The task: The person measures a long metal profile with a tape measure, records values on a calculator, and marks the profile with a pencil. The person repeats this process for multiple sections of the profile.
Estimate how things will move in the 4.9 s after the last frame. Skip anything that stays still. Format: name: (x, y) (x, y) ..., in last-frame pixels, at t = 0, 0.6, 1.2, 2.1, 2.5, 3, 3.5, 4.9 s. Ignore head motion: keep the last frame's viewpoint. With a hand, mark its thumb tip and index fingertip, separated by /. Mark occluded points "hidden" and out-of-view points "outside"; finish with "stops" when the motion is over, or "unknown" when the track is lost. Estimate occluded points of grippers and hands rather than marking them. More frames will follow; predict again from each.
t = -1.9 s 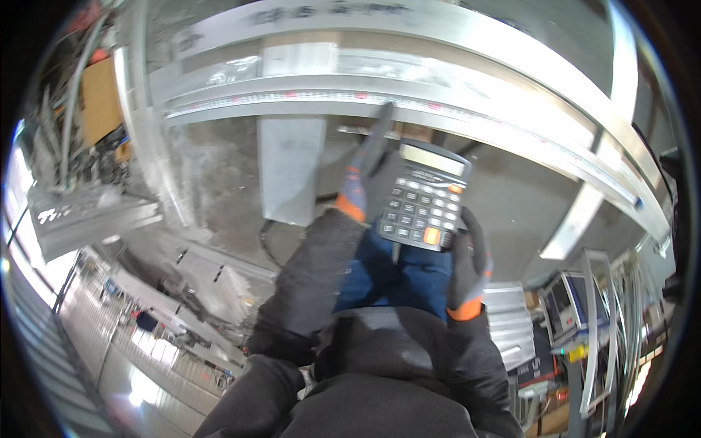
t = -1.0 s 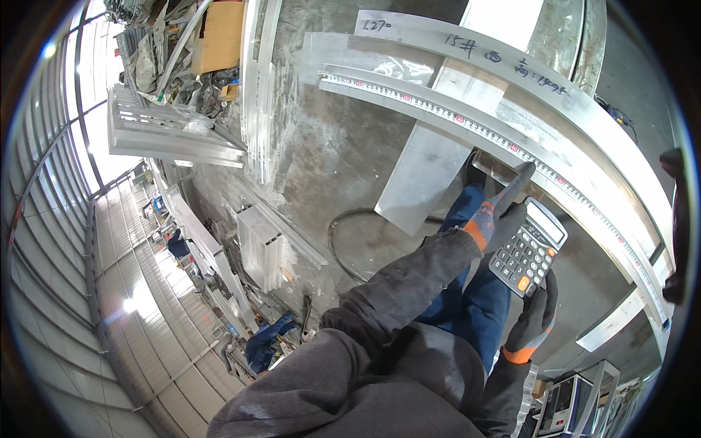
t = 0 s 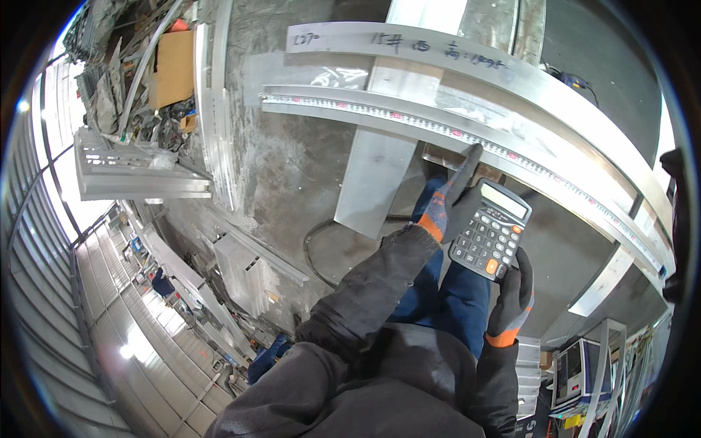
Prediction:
right hand: (517, 271)/(517, 249) (502, 273)/(510, 252) (505, 273)/(510, 251) (521, 269)/(518, 246) (516, 269)/(516, 251) (504, 272)/(511, 251) stops

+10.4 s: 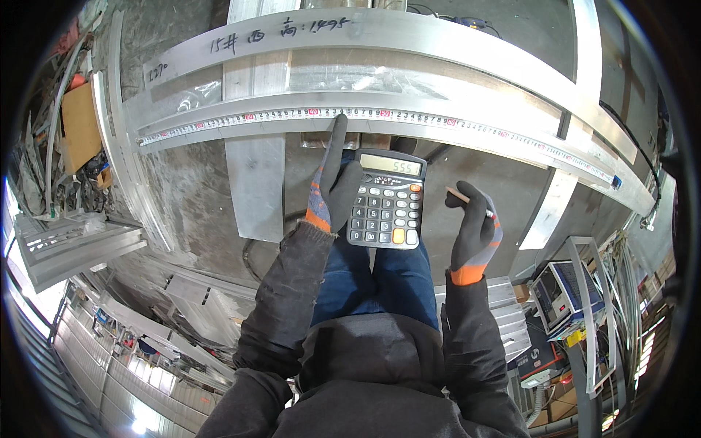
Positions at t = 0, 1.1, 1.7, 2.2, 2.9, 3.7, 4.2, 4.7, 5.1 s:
black desk calculator: (387, 199) (386, 199) (386, 200) (386, 201) (384, 197) (402, 201) (430, 201) stops
red wooden pencil: (467, 200) (445, 146) (452, 153) (439, 237) (474, 219) (495, 175) stops
left hand: (354, 169)/(339, 121) (351, 172)/(339, 121) (353, 168)/(338, 119) (355, 167)/(335, 119) (349, 167)/(328, 119) (365, 170)/(363, 135) (397, 160)/(399, 126) (395, 159)/(392, 121) (393, 164)/(385, 122)
right hand: (471, 196)/(461, 182) (437, 146)/(440, 135) (438, 149)/(440, 139) (429, 229)/(422, 219) (486, 215)/(469, 205) (498, 166)/(497, 145) (496, 164)/(498, 143) (498, 163)/(498, 144) (492, 167)/(496, 144)

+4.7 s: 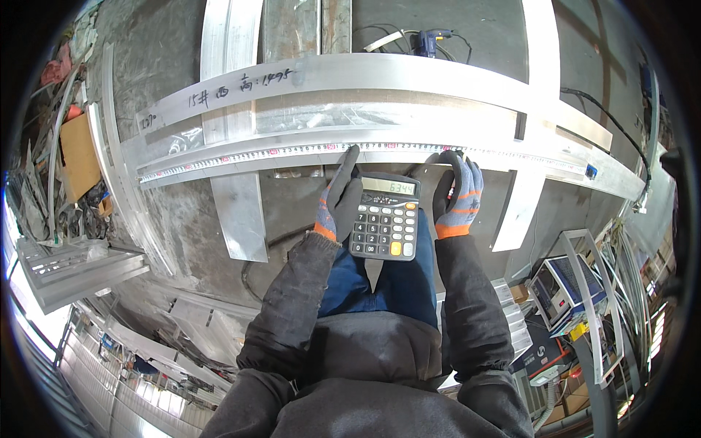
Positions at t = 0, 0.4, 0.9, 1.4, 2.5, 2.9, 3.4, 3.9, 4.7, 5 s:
black desk calculator: (384, 217) (387, 214) (392, 213) (411, 216) (407, 221) (408, 221) (409, 221) (413, 216) (408, 210) (411, 207)
red wooden pencil: (450, 184) (450, 189) (447, 194) (456, 193) (431, 170) (432, 169) (435, 173) (471, 238) (458, 242) (488, 239)
left hand: (353, 182)/(348, 148) (352, 186)/(343, 150) (360, 185)/(353, 151) (387, 185)/(382, 147) (385, 191)/(383, 150) (386, 191)/(383, 150) (385, 191)/(382, 151) (387, 184)/(379, 147) (382, 182)/(363, 144) (383, 181)/(364, 143)
right hand: (451, 174)/(448, 156) (447, 178)/(446, 156) (441, 184)/(444, 157) (452, 177)/(451, 154) (420, 173)/(424, 157) (421, 171)/(426, 154) (419, 176)/(423, 163) (461, 227)/(449, 221) (443, 236)/(439, 237) (478, 231)/(468, 231)

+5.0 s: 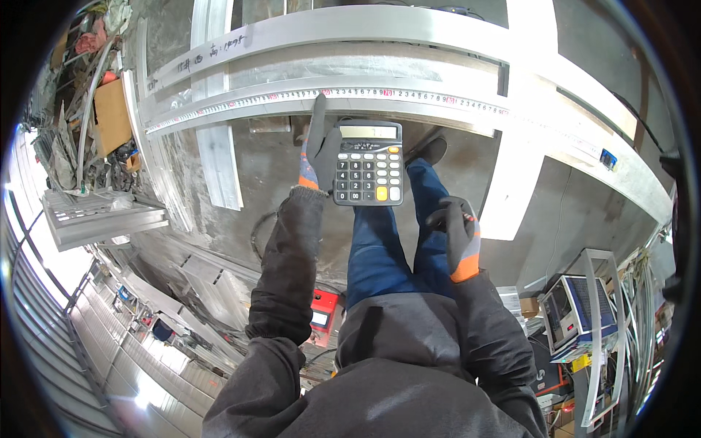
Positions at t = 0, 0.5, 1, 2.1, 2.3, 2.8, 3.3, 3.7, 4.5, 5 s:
black desk calculator: (368, 163) (368, 168) (364, 170) (397, 179) (396, 179) (397, 180) (408, 178) (407, 176) (406, 174) (420, 181)
red wooden pencil: (463, 215) (465, 209) (454, 191) (426, 125) (424, 125) (426, 123) (487, 196) (451, 218) (516, 161) (517, 161)
left hand: (335, 133)/(320, 96) (338, 137)/(328, 103) (340, 138)/(336, 103) (380, 142)/(384, 100) (379, 142)/(384, 99) (381, 141)/(384, 99) (383, 142)/(381, 103) (380, 140)/(374, 99) (378, 136)/(375, 102) (391, 146)/(402, 129)
right hand: (450, 203)/(440, 202) (458, 197)/(442, 197) (456, 181)/(441, 181) (418, 123)/(418, 110) (417, 121)/(417, 109) (417, 120)/(417, 107) (471, 178)/(464, 172) (436, 210)/(429, 209) (514, 145)/(511, 127) (513, 145)/(510, 128)

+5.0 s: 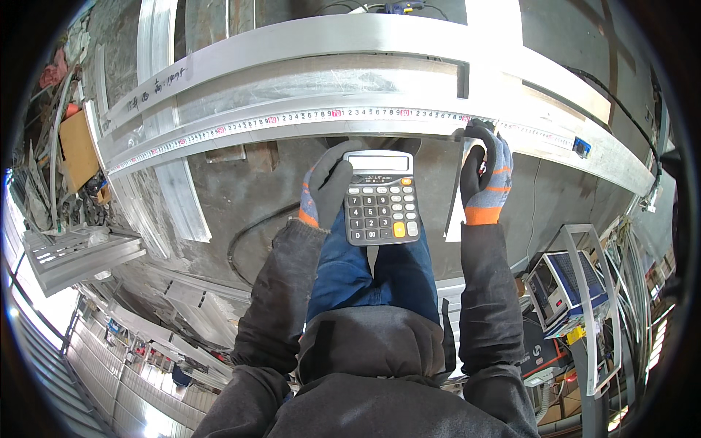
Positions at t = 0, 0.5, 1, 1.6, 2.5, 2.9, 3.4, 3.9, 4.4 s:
black desk calculator: (381, 198) (398, 201) (396, 201) (396, 204) (396, 204) (398, 200) (396, 198) (399, 194) (402, 196)
red wooden pencil: (482, 164) (482, 165) (464, 158) (427, 145) (426, 144) (466, 183) (446, 233) (464, 224) (508, 167)
left hand: (348, 165)/(358, 146) (372, 162)/(369, 122) (374, 164)/(371, 120) (372, 165)/(372, 120) (372, 167)/(372, 122) (374, 164)/(370, 121) (372, 163)/(363, 122) (370, 159)/(360, 118) (372, 158)/(360, 116)
right hand: (478, 148)/(472, 131) (480, 150)/(474, 131) (447, 142)/(444, 124) (414, 142)/(418, 129) (416, 139)/(418, 129) (454, 173)/(452, 160) (434, 224)/(423, 213) (452, 217)/(450, 203) (507, 153)/(508, 132)

